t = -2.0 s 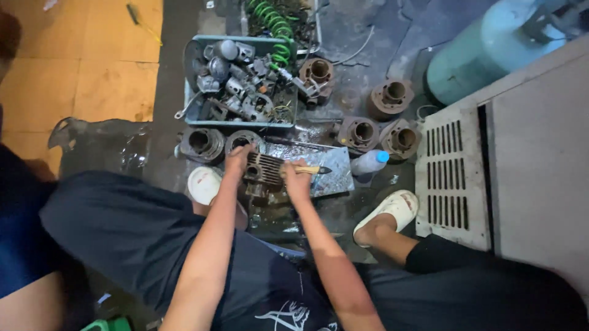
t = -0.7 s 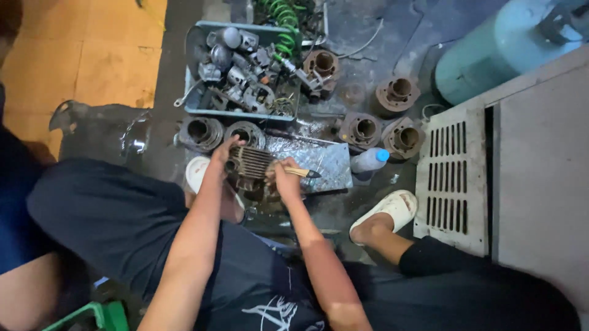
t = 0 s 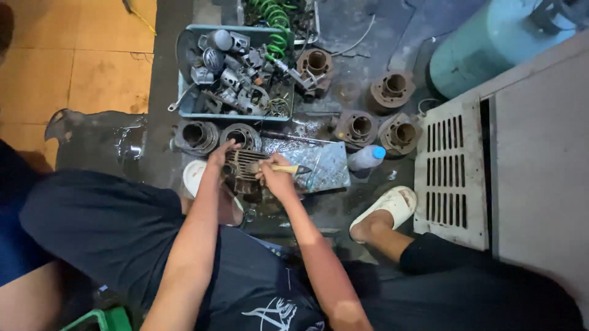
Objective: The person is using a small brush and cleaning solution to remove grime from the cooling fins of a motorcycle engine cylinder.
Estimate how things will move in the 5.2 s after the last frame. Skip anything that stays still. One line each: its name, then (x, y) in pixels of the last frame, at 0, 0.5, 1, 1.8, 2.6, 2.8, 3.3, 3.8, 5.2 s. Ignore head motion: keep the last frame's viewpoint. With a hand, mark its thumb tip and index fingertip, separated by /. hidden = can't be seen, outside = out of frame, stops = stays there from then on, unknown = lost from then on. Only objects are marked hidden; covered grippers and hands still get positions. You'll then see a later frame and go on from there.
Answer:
finned engine cylinder: (246, 166) (260, 165) (270, 167) (279, 173) (272, 168) (285, 176) (280, 177) (288, 177) (286, 176)
small wooden-handled brush: (283, 169) (300, 171) (311, 168) (311, 161) (299, 170) (319, 165) (302, 167) (314, 164) (308, 169)
left hand: (241, 139)/(247, 146) (250, 137)/(248, 143) (257, 146)/(254, 150) (266, 146)/(261, 153) (276, 159)/(268, 159) (277, 159)/(269, 159) (275, 157)/(271, 161) (273, 157)/(273, 159) (299, 191)/(283, 163)
right hand: (260, 161)/(264, 165) (283, 170)/(288, 172) (288, 164)/(302, 159) (295, 160)/(299, 157) (286, 160)/(287, 166) (306, 160)/(316, 157) (294, 161)/(300, 158) (297, 160)/(308, 158) (293, 161)/(300, 166)

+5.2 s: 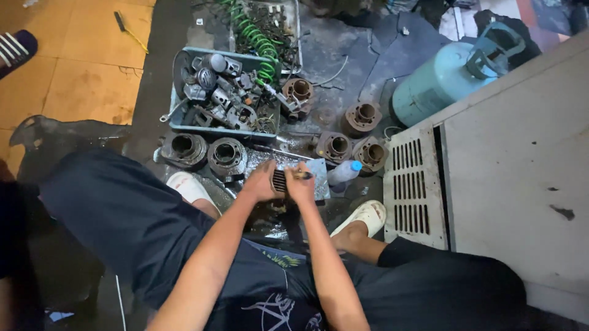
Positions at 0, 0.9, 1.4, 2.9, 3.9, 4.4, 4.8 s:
small wooden-handled brush: (300, 176) (301, 176) (317, 172) (304, 176) (324, 185) (296, 195) (312, 193)
left hand: (292, 196)/(276, 171) (289, 199)/(274, 176) (290, 196)/(274, 174) (292, 197)/(273, 174) (282, 196)/(271, 169) (278, 178)/(281, 169) (273, 178)/(267, 174)
right hand: (287, 168)/(293, 174) (288, 173)/(290, 173) (308, 170)/(309, 172) (292, 171)/(291, 176) (310, 182)/(315, 183) (288, 192)/(286, 185) (311, 187)/(307, 187)

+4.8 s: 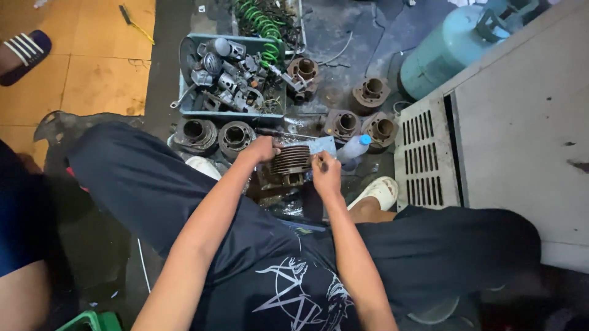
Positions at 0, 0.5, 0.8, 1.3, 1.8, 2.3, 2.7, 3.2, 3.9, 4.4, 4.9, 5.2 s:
small wooden-handled brush: (320, 164) (313, 167) (308, 166) (323, 160) (310, 162) (320, 158) (316, 160) (320, 160) (290, 171) (284, 171) (307, 163) (313, 162)
right hand: (318, 158)/(315, 158) (308, 162)/(306, 160) (297, 161)/(295, 161) (320, 157)/(316, 158) (299, 158)/(299, 158) (318, 154)/(315, 154) (306, 155)/(304, 155) (316, 158)/(313, 157) (283, 167)/(279, 163) (276, 169)/(274, 165) (298, 160)/(296, 158) (305, 158)/(303, 156)

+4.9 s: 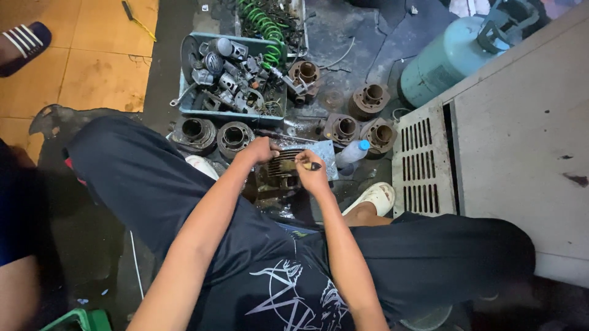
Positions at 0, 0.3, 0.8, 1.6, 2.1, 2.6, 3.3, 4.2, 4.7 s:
small wooden-handled brush: (306, 165) (313, 164) (321, 162) (329, 161) (336, 160) (292, 173) (296, 170) (296, 171) (287, 184)
right hand: (297, 162)/(296, 159) (304, 160)/(303, 158) (317, 159)/(315, 157) (324, 158)/(325, 156) (327, 157)/(330, 157) (281, 171)/(286, 174) (292, 168)/(298, 170) (287, 173)/(293, 175) (283, 185)/(284, 189)

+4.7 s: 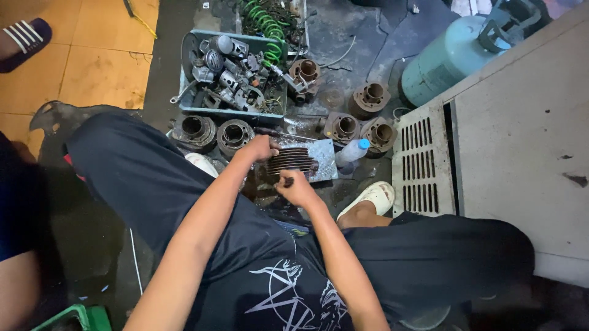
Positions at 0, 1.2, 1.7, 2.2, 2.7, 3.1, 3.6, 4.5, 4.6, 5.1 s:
small wooden-handled brush: (286, 182) (300, 171) (310, 171) (306, 179) (310, 189) (305, 193) (308, 192) (298, 191) (294, 194) (290, 201)
right hand: (282, 183)/(283, 187) (293, 177)/(294, 175) (301, 174)/(311, 170) (296, 180)/(300, 176) (304, 188)/(310, 186) (313, 188)/(314, 195) (303, 189)/(304, 189) (292, 206)/(291, 204) (288, 207)/(287, 207) (289, 211)/(288, 208)

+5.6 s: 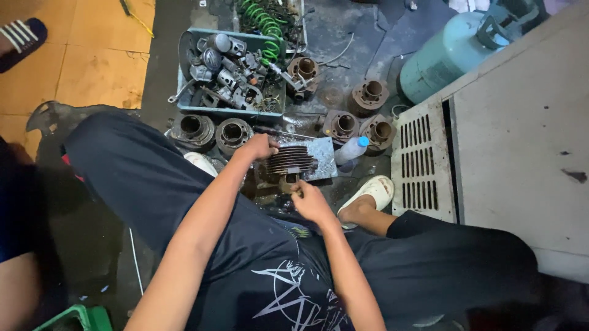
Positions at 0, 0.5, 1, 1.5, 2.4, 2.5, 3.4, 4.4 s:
small wooden-handled brush: (296, 189) (307, 178) (317, 176) (315, 173) (320, 173) (321, 173) (313, 175) (288, 172)
right hand: (293, 195)/(290, 191) (307, 179)/(310, 179) (317, 176)/(316, 181) (316, 171)/(310, 175) (318, 171)/(315, 174) (320, 172)/(318, 175) (309, 175)/(309, 174) (280, 176)/(283, 172)

